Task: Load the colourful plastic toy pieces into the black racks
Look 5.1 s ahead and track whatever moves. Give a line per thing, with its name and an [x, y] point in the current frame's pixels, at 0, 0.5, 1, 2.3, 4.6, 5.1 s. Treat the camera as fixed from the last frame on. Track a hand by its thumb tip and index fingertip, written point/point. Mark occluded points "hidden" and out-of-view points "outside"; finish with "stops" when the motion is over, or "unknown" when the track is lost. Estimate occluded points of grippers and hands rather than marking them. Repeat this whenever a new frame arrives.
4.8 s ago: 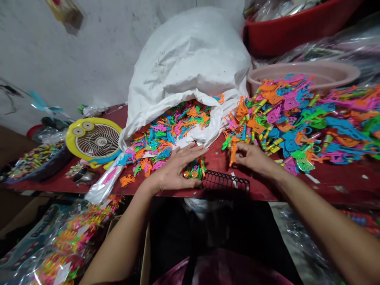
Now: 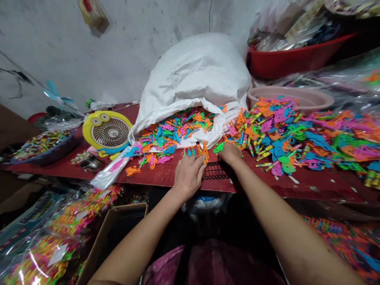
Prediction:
black plastic grid rack: [211, 171] [214, 176] [213, 172] [213, 171] [203, 173] [206, 174]
orange plastic toy piece: hidden [222, 165] [220, 178] [220, 178] hidden hidden
left hand: [205, 165]/[206, 157] [208, 169]/[209, 158] [208, 169]/[209, 158] [206, 177]/[183, 162] [194, 169]/[185, 156] [195, 167]/[187, 154]
right hand: [219, 158]/[223, 152] [228, 159]/[230, 157] [235, 152]/[236, 146] [246, 158]/[243, 159] unknown

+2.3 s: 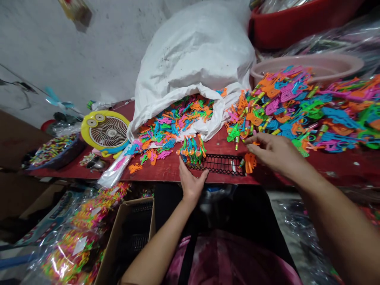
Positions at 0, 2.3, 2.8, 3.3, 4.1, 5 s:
black plastic grid rack: [214, 163] [203, 166] [207, 167] [200, 168] stops
orange plastic toy piece: [250, 162] hidden hidden [236, 146] [214, 149] [208, 150]
left hand: [207, 169]/[181, 156] [194, 163]/[183, 150] [196, 160]/[186, 147] [196, 157]/[197, 149] [195, 157]/[197, 157] [195, 157]/[198, 150]

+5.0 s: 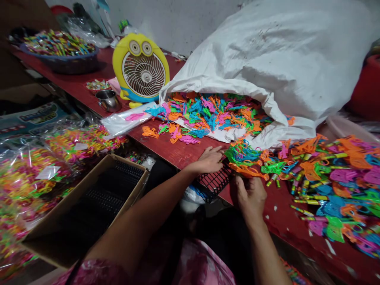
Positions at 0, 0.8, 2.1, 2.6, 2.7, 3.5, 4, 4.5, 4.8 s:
black plastic grid rack: [217, 177] [218, 178] [217, 178] [215, 176] [216, 176] [229, 183] [242, 188] [250, 194] [259, 195]
orange plastic toy piece: [248, 170] [248, 174] [240, 166] [236, 163] [236, 163] [241, 162] [258, 171] [262, 175] [266, 178]
green plastic toy piece: [273, 168] [273, 168] [273, 168] [273, 168] [273, 168] [274, 168] [281, 189] [279, 202] [276, 204]
left hand: [221, 164]/[227, 158] [221, 164]/[226, 158] [222, 164]/[226, 162] [229, 161]/[229, 156] unknown
right hand: [238, 178]/[239, 178] [239, 178]/[239, 179] [235, 175]/[237, 179] [237, 178]/[238, 178] [254, 183]/[253, 182] [269, 181]/[271, 179] [265, 194]/[264, 194] [263, 206]/[264, 216] [260, 207]/[264, 221]

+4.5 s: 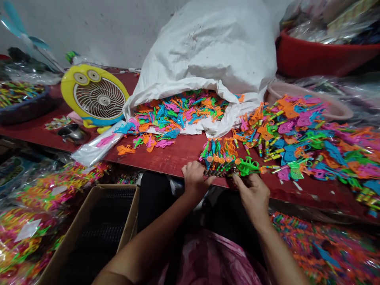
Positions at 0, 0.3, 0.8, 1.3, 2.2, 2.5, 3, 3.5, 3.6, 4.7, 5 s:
black plastic grid rack: [227, 169] [233, 168] [234, 168] [234, 167] [243, 162] [245, 160] [236, 164] [234, 164] [233, 164] [229, 166] [231, 167]
green plastic toy piece: [247, 166] [245, 169] [241, 165] [236, 163] hidden hidden hidden hidden hidden hidden hidden
left hand: [215, 175]/[206, 172] [216, 177]/[208, 171] [217, 175]/[209, 172] [217, 175]/[209, 172] [246, 160]/[245, 156] [247, 160]/[244, 156] [235, 159]/[235, 155] [230, 158]/[232, 153] [229, 157]/[231, 153] [218, 155]/[229, 143] [216, 153]/[227, 136]
right hand: [235, 175]/[240, 183] [233, 176]/[240, 187] [232, 173]/[240, 184] [231, 171]/[236, 179] [230, 171]/[227, 172] [231, 172]/[232, 176] [237, 173]/[229, 170] [215, 169]/[214, 170] [215, 168]/[213, 169] [239, 157]/[235, 159] [249, 149]/[251, 149]

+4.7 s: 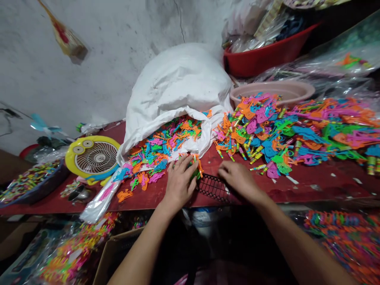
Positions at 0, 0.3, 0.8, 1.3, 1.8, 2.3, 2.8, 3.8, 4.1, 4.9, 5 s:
black plastic grid rack: [207, 184] [207, 186] [206, 185] [203, 180] [198, 182] [199, 184] [200, 187] [201, 191] [203, 189] [201, 191] [199, 190]
green and orange plastic toy piece: hidden hidden [227, 156] [227, 159] [230, 171] [216, 175] [210, 170] [204, 165] hidden hidden hidden
left hand: [194, 177]/[200, 163] [192, 176]/[193, 159] [194, 186]/[177, 173] [193, 178]/[192, 171] [193, 176]/[195, 169] [194, 177]/[195, 172] [194, 177]/[195, 172] [199, 173]/[197, 174] [201, 171]/[198, 174] [200, 176]/[195, 167] [198, 174]/[195, 167]
right hand: [220, 170]/[219, 173] [230, 157]/[234, 156] [240, 166]/[238, 166] [223, 168]/[224, 166] [220, 177]/[219, 176] [210, 179]/[208, 179] [205, 176]/[212, 185] [205, 177]/[208, 177] stops

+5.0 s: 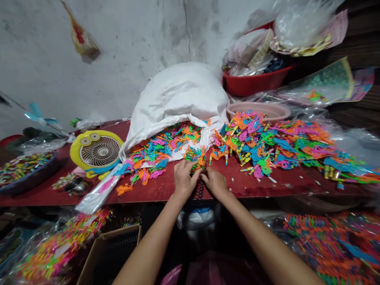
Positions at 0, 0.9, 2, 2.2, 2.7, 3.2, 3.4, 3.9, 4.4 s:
black plastic grid rack: [199, 184] [196, 180] [213, 181] [214, 180] [214, 179] [216, 182] stops
blue and orange plastic toy piece: hidden hidden hidden [230, 161] [238, 165] [240, 183] [235, 185] [225, 177] [226, 177]
left hand: [200, 169]/[198, 163] [187, 178]/[186, 174] [201, 180]/[188, 169] [206, 178]/[187, 158] [212, 185]/[188, 169] [212, 192]/[188, 174] [211, 191]/[186, 174] stops
right hand: [203, 174]/[206, 173] [219, 168]/[219, 166] unknown

